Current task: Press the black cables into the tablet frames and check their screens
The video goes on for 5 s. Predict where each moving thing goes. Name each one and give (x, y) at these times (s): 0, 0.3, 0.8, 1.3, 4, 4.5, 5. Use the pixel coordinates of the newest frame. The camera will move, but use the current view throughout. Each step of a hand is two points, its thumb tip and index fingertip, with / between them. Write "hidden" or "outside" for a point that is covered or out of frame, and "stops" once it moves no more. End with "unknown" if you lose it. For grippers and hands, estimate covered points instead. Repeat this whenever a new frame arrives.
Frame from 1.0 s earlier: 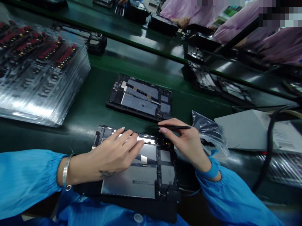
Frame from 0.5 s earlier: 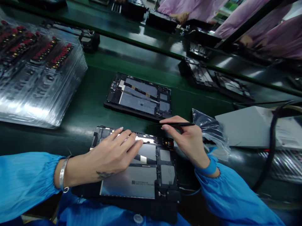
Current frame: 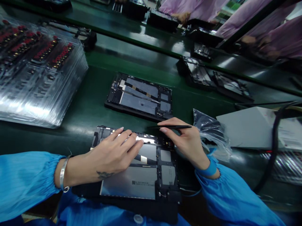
black open-backed tablet with screen: (135, 163) (135, 163) (134, 165) (164, 165) outside hidden hidden
black tweezers: (173, 127) (172, 128) (194, 125) outside hidden hidden (163, 209)
left hand: (132, 149)/(141, 140) (131, 148)/(140, 140) (128, 134)/(127, 129) (153, 121)/(140, 122) outside unknown
right hand: (161, 126)/(158, 126) (160, 127)/(158, 126) (176, 122)/(171, 123) (252, 209)/(264, 214) unknown

